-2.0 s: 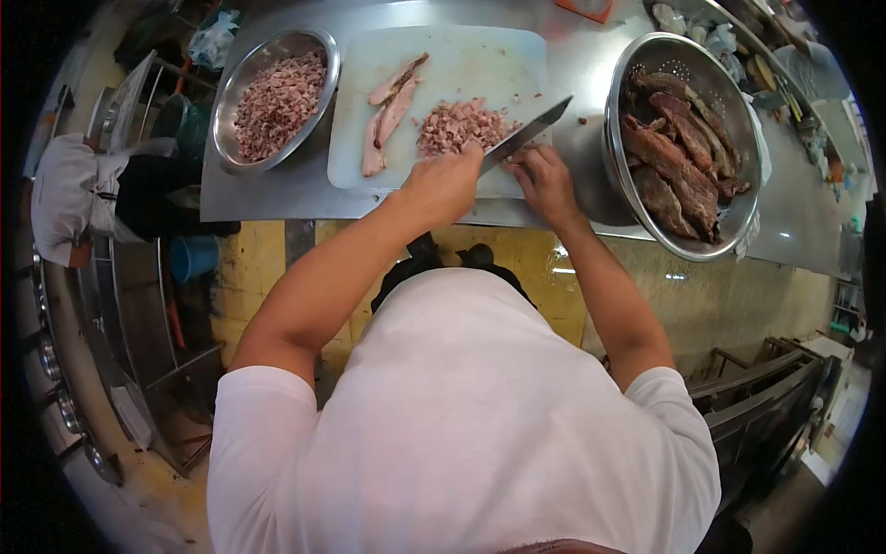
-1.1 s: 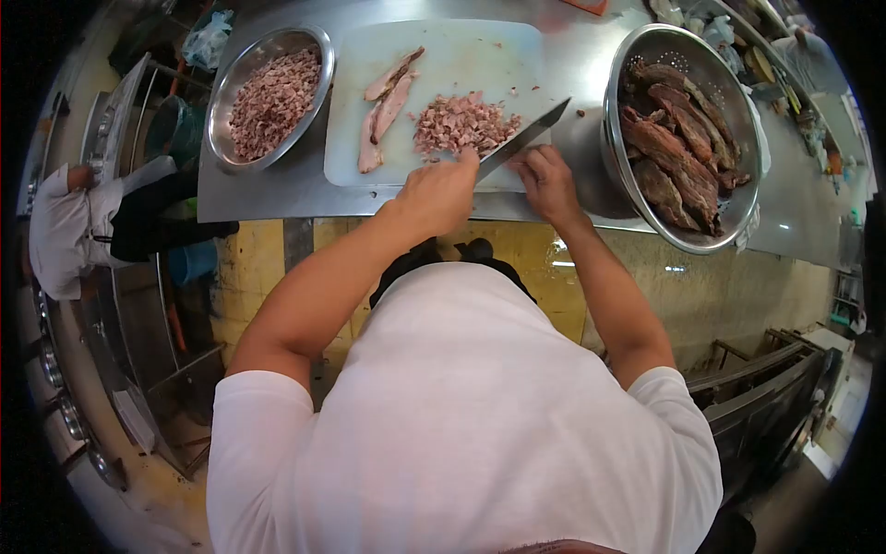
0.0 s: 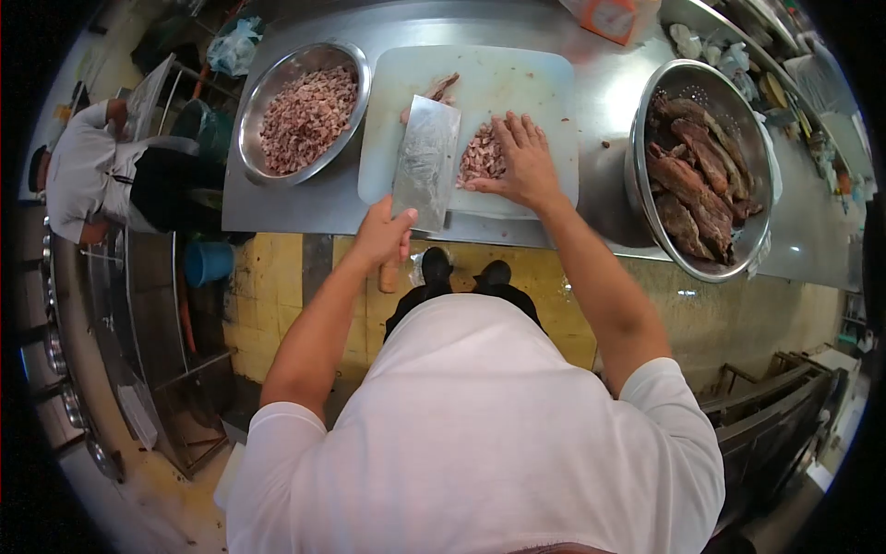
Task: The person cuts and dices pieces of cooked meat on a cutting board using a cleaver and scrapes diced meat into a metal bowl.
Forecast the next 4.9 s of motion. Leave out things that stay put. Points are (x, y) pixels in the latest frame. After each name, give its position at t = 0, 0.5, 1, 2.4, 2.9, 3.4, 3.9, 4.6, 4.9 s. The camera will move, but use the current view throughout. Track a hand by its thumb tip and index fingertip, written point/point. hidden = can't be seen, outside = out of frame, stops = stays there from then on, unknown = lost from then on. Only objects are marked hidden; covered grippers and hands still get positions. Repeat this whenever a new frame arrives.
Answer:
cleaver with wooden handle: (425, 166) (469, 158) (235, 123) (454, 137) (460, 139) (451, 143) (340, 99) (383, 116) (462, 136)
pile of diced meat: (485, 155) (482, 139) (295, 118) hidden hidden hidden hidden hidden hidden
slice of cooked meat: (428, 130) (428, 130) hidden (440, 144) (444, 138) (415, 151) (328, 170) (328, 170) hidden
pale slice of cooked meat: (404, 161) (404, 161) (404, 161) (404, 161) (404, 161) (404, 161) (404, 161) (466, 143) (489, 157)
left hand: (415, 212)/(415, 206) (466, 197)/(461, 195) (227, 172)/(226, 169) (393, 200)/(395, 192) (409, 188)/(402, 178) (399, 194)/(404, 183) (330, 139)/(329, 141) (363, 159)/(360, 163) (416, 176)/(407, 174)
right hand: (470, 189)/(499, 118) (468, 134)/(478, 106) (328, 101)/(326, 90) (486, 149)/(482, 137) (485, 150)/(485, 138) (486, 146)/(484, 138) (432, 160)/(417, 146) (480, 138)/(481, 131) (510, 158)/(510, 146)

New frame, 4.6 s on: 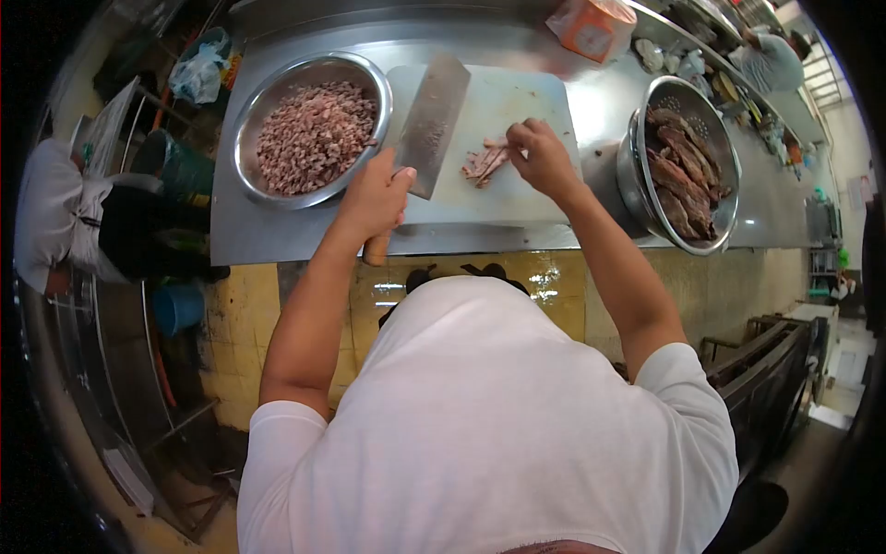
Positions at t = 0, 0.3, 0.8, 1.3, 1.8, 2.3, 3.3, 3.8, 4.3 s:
cleaver with wooden handle: (431, 129) (506, 149) (538, 148) (535, 150) (383, 95) (419, 126) (544, 162) (543, 163) (441, 118)
pale slice of cooked meat: (494, 157) (509, 170) (511, 172) (513, 172) hidden hidden hidden hidden hidden
tapered slice of cooked meat: (445, 114) (445, 114) (445, 114) (445, 114) (443, 114) (510, 150) (522, 184) (524, 184) hidden
left hand: (411, 172)/(403, 176) (465, 187)/(454, 186) (482, 179)/(484, 169) (484, 176)/(483, 166) (371, 148)/(373, 150) (400, 177)/(395, 183) (490, 212)/(490, 201) (497, 209)/(492, 202) (425, 166)/(413, 176)
right hand: (509, 152)/(510, 145) (529, 169)/(529, 159) (527, 168)/(528, 160) (528, 171)/(531, 163) (447, 136)/(433, 128) (519, 123)/(517, 113) (546, 175)/(548, 168) (542, 178)/(545, 172) (508, 192)/(497, 123)

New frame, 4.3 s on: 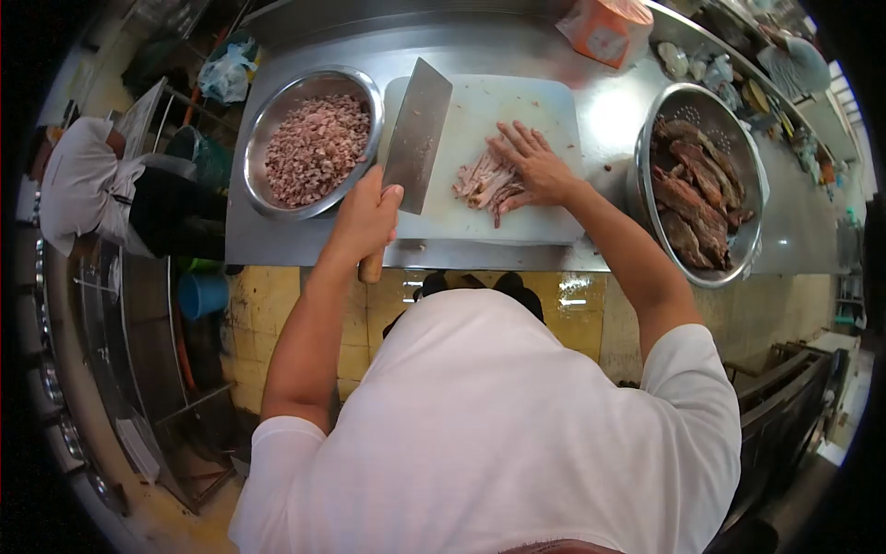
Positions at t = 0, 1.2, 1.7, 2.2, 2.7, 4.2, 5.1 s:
cleaver with wooden handle: (417, 138) (443, 148) (457, 137) (462, 148) (468, 145) (485, 144) (480, 146)
bunch of thinly cut meat strips: (491, 181) (484, 177) stops
left hand: (400, 188)/(389, 198) (408, 229)/(407, 215) (423, 203)/(420, 193) (424, 215)/(424, 206) (422, 213)/(422, 200) (436, 206)/(436, 192) (438, 201)/(438, 188)
right hand: (500, 210)/(490, 137) (457, 162)/(457, 154) (462, 162)/(463, 156) (469, 164)/(471, 156) (471, 166)/(473, 157) (483, 169)/(482, 161) (489, 196)/(498, 169)

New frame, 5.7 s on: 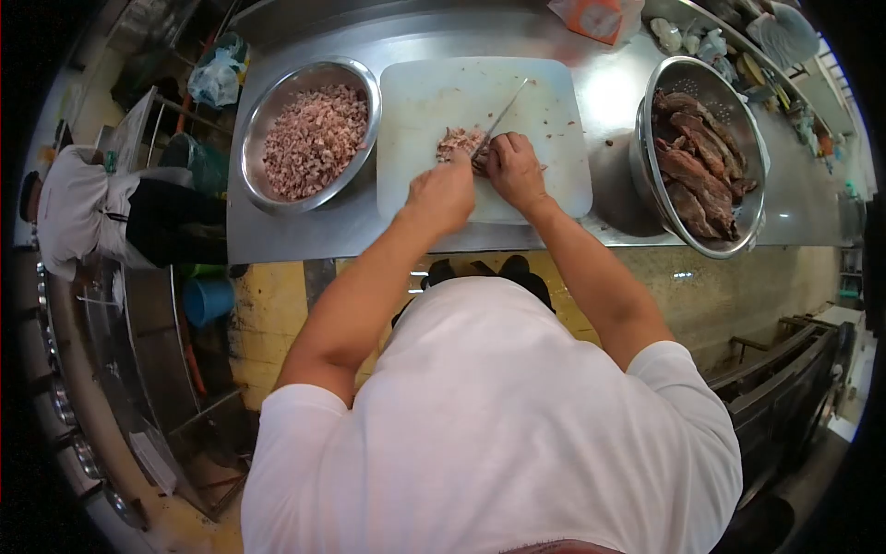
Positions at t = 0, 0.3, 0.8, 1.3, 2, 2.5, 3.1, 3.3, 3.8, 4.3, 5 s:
cleaver with wooden handle: (497, 122) (503, 123) (496, 140) (508, 117) (513, 122) (489, 135) (506, 137) (518, 128) (517, 145) (532, 131) (537, 132)
bunch of thinly cut meat strips: (478, 154) (479, 153) (482, 154) (488, 153) (484, 151) (492, 164) (478, 155) (481, 149) (496, 158) stops
left hand: (451, 188)/(450, 175) (453, 184)/(454, 171) (451, 195)/(447, 183) (468, 159)/(463, 142) (469, 177)/(468, 163) (452, 184)/(446, 176) (457, 195)/(458, 182) (463, 185)/(465, 169) (472, 202)/(470, 187) (485, 187)/(485, 172) (489, 182)/(488, 167)
right hand: (493, 157)/(495, 147) (494, 153)/(495, 144) (494, 158)/(499, 149) (494, 158)/(496, 149) (501, 158)/(505, 151) (518, 156)/(518, 146) (506, 166)/(506, 159) (509, 164)/(510, 159) (518, 164)/(518, 158) (523, 165)/(523, 161) (529, 169)/(528, 163)

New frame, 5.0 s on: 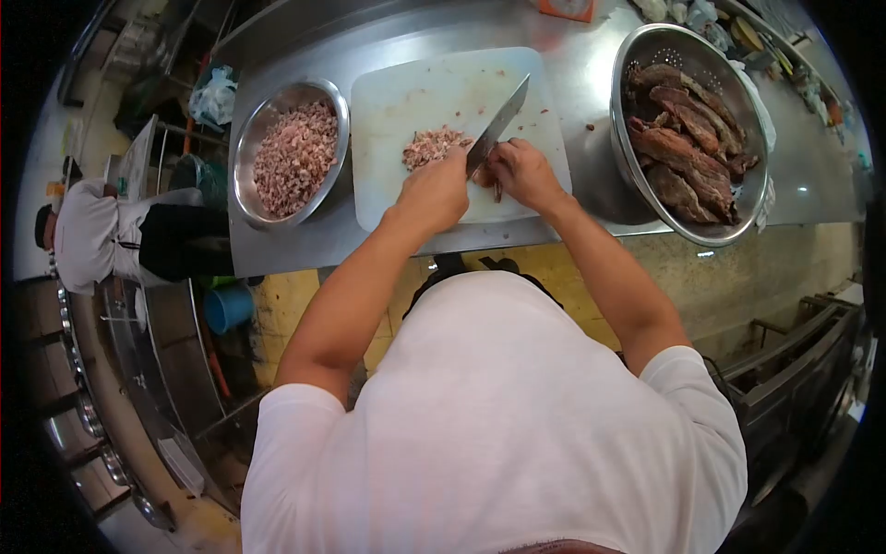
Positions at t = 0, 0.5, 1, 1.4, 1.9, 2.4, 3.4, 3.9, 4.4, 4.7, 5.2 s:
cleaver with wooden handle: (496, 127) (494, 131) (505, 139) (516, 131) (515, 132) (523, 130) (435, 140) (443, 167) (272, 156) (217, 198) (229, 171)
bunch of thinly cut meat strips: (462, 157) (462, 157) (456, 157) (451, 158) (454, 155) (447, 154) (450, 159) (442, 143) (255, 146) hidden hidden
left hand: (450, 186)/(449, 170) (448, 190)/(449, 175) (457, 205)/(456, 188) (468, 192)/(468, 176) (467, 190)/(466, 173) (483, 182)/(475, 174) (408, 206)/(403, 201) (446, 206)/(440, 206) (277, 197)/(279, 198) (226, 235)/(227, 239) (242, 202)/(244, 198)
right hand: (498, 165)/(497, 159) (506, 189)/(503, 163) (504, 176)/(501, 165) (508, 182)/(503, 170) (503, 171)/(502, 164) (513, 179)/(511, 174) (439, 193)/(468, 118) (445, 147)/(452, 122) (265, 139)/(264, 115) (293, 160)/(298, 126) (344, 125)/(343, 109)

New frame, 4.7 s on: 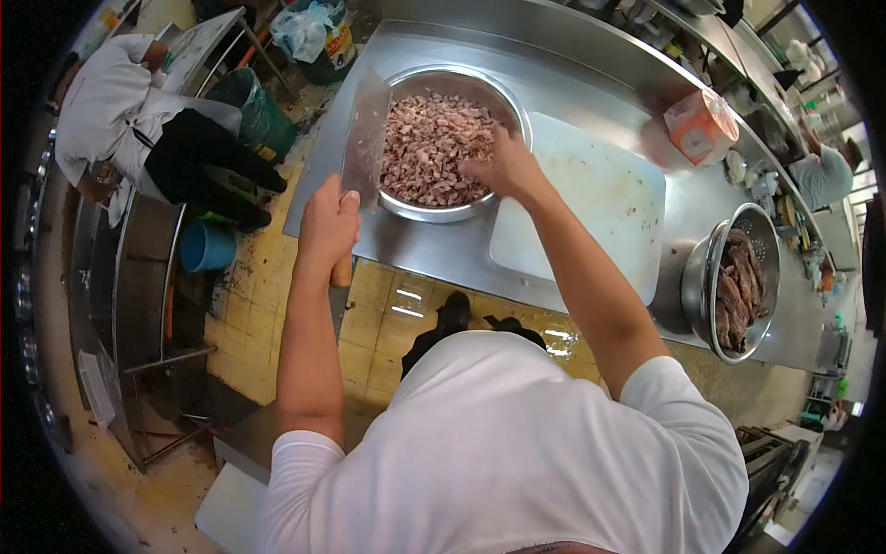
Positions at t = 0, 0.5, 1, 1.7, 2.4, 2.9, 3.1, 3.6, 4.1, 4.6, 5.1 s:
cleaver with wooden handle: (364, 141) (391, 120) (569, 174) (567, 213) (591, 166) (607, 222) (612, 224) (596, 219) (613, 244) (631, 237) (647, 230)
long browned strip of cooked meat: hidden hidden (742, 246) (752, 231) (682, 182) (595, 206) (597, 208) (618, 235) (617, 248) stops
left hand: (352, 190)/(347, 195) (388, 164)/(389, 160) (541, 215)/(540, 211) (546, 249)/(543, 249) (558, 217)/(557, 216) (569, 252)/(559, 250) (568, 259)/(564, 251) (566, 242)/(556, 236) (572, 270)/(561, 264) (591, 263)/(586, 254) (611, 253)/(606, 244)
right hand: (468, 157)/(484, 126) (545, 161)/(546, 145) (751, 255)/(755, 245) (766, 250)/(764, 239) (693, 200)/(693, 201) (626, 239)/(633, 228) (622, 243)/(625, 227) (647, 247)/(652, 234) (631, 251)/(635, 241) stops

